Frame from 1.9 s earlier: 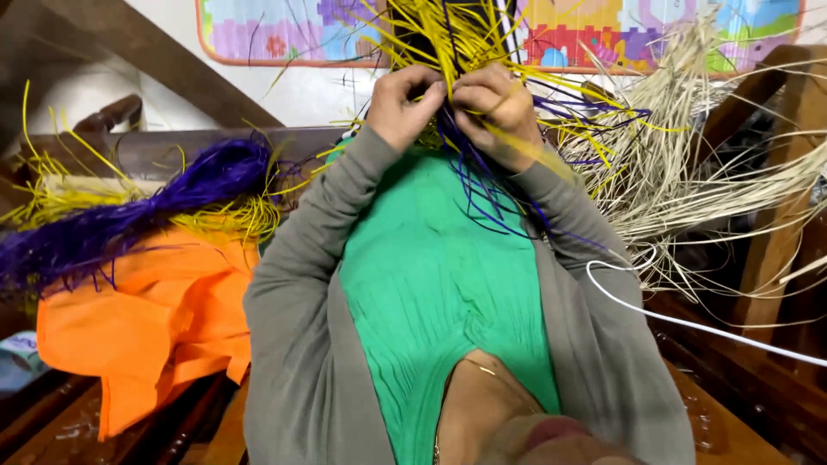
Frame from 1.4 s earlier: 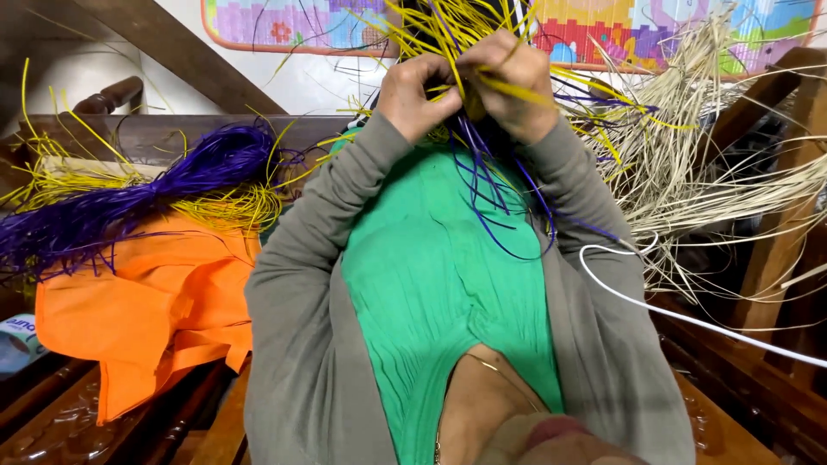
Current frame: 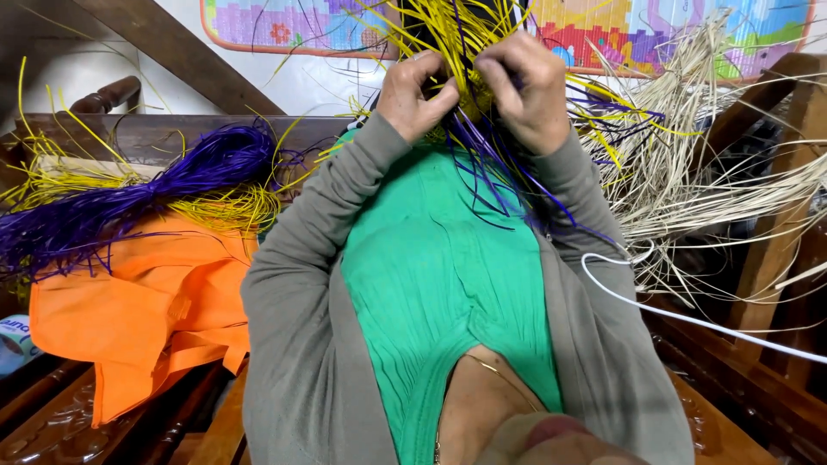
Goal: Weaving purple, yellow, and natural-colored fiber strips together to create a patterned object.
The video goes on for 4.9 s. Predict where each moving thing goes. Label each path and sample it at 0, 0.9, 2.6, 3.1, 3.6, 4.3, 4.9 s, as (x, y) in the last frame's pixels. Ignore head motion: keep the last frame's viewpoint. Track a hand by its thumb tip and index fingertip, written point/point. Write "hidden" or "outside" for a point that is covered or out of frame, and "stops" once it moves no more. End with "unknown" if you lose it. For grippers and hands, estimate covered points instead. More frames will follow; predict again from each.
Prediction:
yellow and purple woven piece: (473, 80) (483, 80) (431, 62) (426, 70) (446, 58) (451, 61) (438, 60)
single purple fiber strip: hidden hidden hidden hidden (577, 63) (599, 87) (616, 105)
left hand: (451, 83)/(440, 91) (461, 61)/(431, 91) (415, 55)/(407, 59) (408, 62)/(398, 62) (438, 63)/(437, 71) (438, 62)/(421, 82) (418, 51)/(399, 78)
right hand: (478, 62)/(479, 68) (504, 107)/(507, 112) unknown

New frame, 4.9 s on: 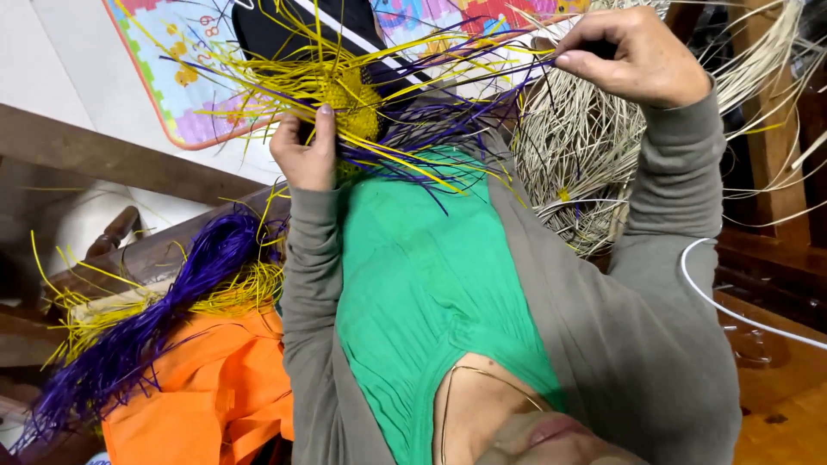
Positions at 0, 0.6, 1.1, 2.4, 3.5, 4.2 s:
yellow and purple woven piece: (344, 106) (343, 105) (344, 105) (345, 100) (333, 110) (344, 84)
single purple fiber strip: (517, 80) (518, 83) (498, 125) (520, 104) (529, 102) (546, 82)
left hand: (322, 107)/(316, 136) (322, 108)/(310, 143) (322, 109)/(319, 128) (326, 109)/(320, 109) (316, 109)/(317, 114) (306, 99)/(298, 99)
right hand: (556, 62)/(555, 57) (567, 61)/(563, 63) (538, 121)/(535, 127) (529, 130)/(539, 137) (591, 91)/(586, 101) (510, 113)/(516, 131)

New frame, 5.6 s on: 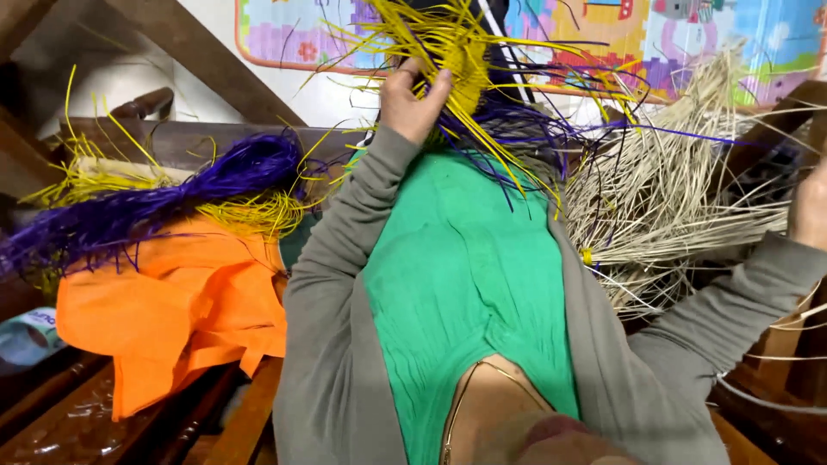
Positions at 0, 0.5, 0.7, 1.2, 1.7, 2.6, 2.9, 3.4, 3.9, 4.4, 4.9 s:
yellow and purple woven piece: (459, 67) (487, 69) (505, 77) stops
bundle of purple fiber strips: (168, 200) (168, 200) (168, 200) (202, 190) (193, 215) (209, 196) (211, 199) (202, 209) (160, 200) (172, 163) (172, 163)
single purple fiber strip: hidden hidden hidden hidden hidden hidden (322, 213) (346, 199) (384, 188) (426, 174) (435, 188)
left hand: (446, 73)/(433, 81) (403, 100)/(398, 100) (297, 104)/(289, 111) (273, 159)/(260, 137) (216, 205)/(225, 169) (268, 167)/(276, 156) (267, 162)/(278, 151) (267, 149)/(277, 146) (278, 197)/(232, 154) (423, 177)/(425, 168) (425, 183)/(422, 180)

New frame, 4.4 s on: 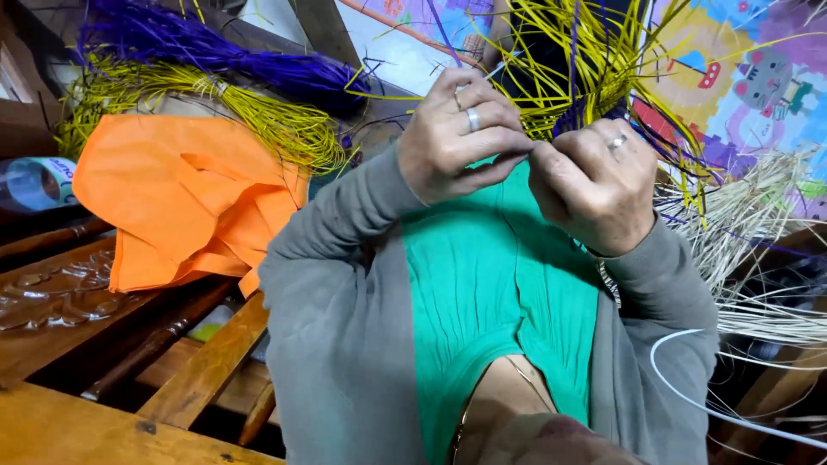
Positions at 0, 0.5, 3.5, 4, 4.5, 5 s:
yellow and purple woven piece: (605, 85) (605, 85) (605, 85) (605, 85) (605, 85) (575, 102)
single purple fiber strip: (527, 150) (532, 165) (669, 181) (603, 132) (624, 109) (580, 100)
left hand: (528, 150)/(532, 143) (522, 157)/(521, 153) (532, 101)/(536, 96) (566, 114)/(574, 110) (549, 70)/(547, 58) (565, 102)/(558, 99)
right hand: (538, 153)/(538, 153) (554, 185)/(549, 189) outside (648, 150)/(641, 147) (634, 116)/(638, 108) (591, 100)/(599, 73)

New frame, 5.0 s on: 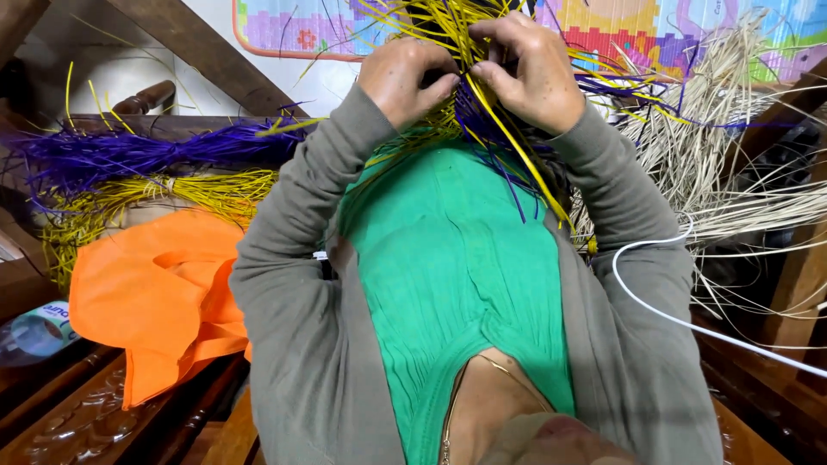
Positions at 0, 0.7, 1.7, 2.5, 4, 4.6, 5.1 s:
single purple fiber strip: (468, 71) (456, 77) (403, 87) (423, 84) (465, 54) stops
left hand: (453, 78)/(448, 78) (443, 84)/(442, 79) (321, 64)/(322, 59) (411, 97)/(397, 103) (454, 59)/(443, 69) (457, 59)/(440, 60) (458, 52)/(437, 58)
right hand: (477, 67)/(472, 39) (469, 75)/(468, 64) (483, 62)/(484, 54) (469, 60)/(470, 51) (485, 47)/(480, 39) (476, 71)/(485, 45) (460, 52)/(464, 56)

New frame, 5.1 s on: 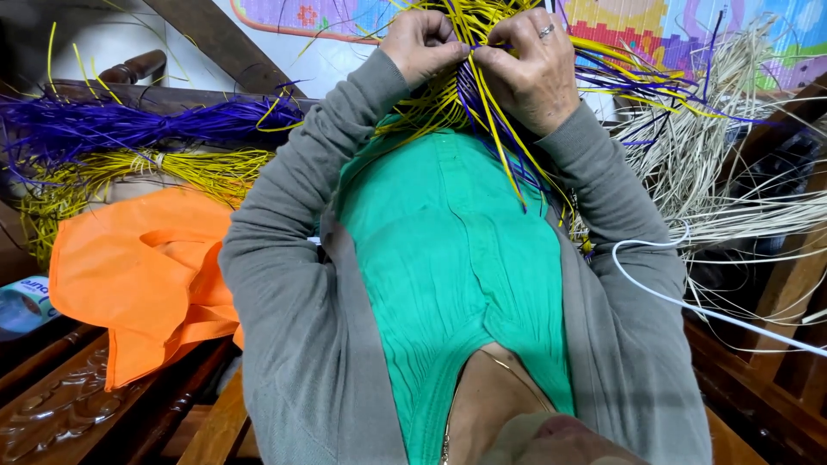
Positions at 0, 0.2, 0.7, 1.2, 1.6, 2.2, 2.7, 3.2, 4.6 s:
yellow and purple woven piece: (481, 65) (480, 65) (482, 65) (486, 74) (489, 78) (492, 74) (501, 71) (496, 49) (506, 76)
left hand: (470, 46)/(448, 51) (468, 46)/(448, 57) (475, 48)/(454, 61) (477, 57)/(457, 69) (476, 71)/(452, 77) (478, 73)/(464, 75) (477, 67)/(473, 70) (477, 68)/(472, 72) (487, 75)/(474, 81)
right hand: (478, 50)/(481, 53) (477, 52)/(480, 54) (480, 67)/(480, 62) (495, 46)/(495, 49) (483, 40)/(485, 41) (500, 67)/(499, 55) (465, 133)/(478, 134) (455, 94)/(463, 94) unknown

